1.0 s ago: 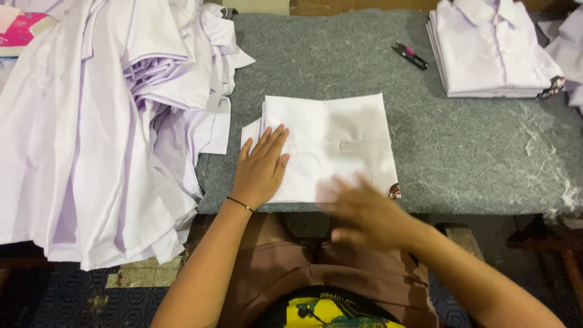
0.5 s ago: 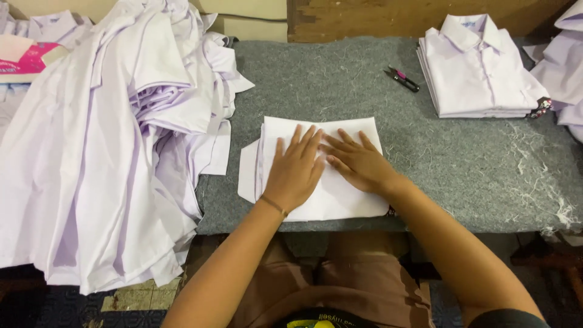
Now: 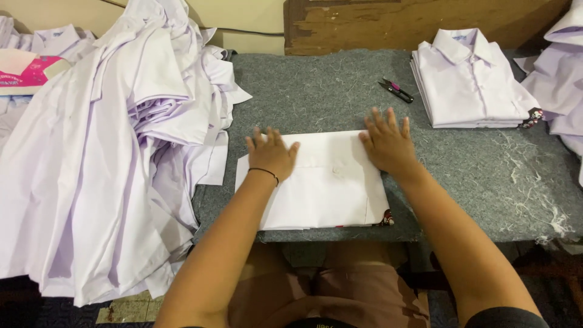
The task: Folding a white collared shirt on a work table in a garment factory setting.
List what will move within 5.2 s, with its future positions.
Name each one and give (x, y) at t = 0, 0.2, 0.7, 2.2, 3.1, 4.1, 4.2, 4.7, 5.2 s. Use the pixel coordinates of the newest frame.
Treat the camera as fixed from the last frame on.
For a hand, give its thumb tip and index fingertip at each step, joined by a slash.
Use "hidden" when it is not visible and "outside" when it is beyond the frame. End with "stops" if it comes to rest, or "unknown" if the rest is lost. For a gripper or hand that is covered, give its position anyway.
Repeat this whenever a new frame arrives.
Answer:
left hand: (298, 144)/(276, 133) (298, 121)/(285, 105) (297, 139)/(284, 126) (307, 188)/(278, 150) (311, 200)/(289, 163) (310, 200)/(289, 163) (307, 201)/(288, 163) (252, 195)/(219, 170) (252, 187)/(243, 157)
right hand: (359, 133)/(364, 120) (339, 126)/(340, 112) (340, 139)/(340, 123) (356, 172)/(372, 147) (316, 173)/(308, 164) (316, 166)/(314, 143) (298, 204)/(292, 176) (280, 245)/(274, 204) (290, 213)/(278, 188)

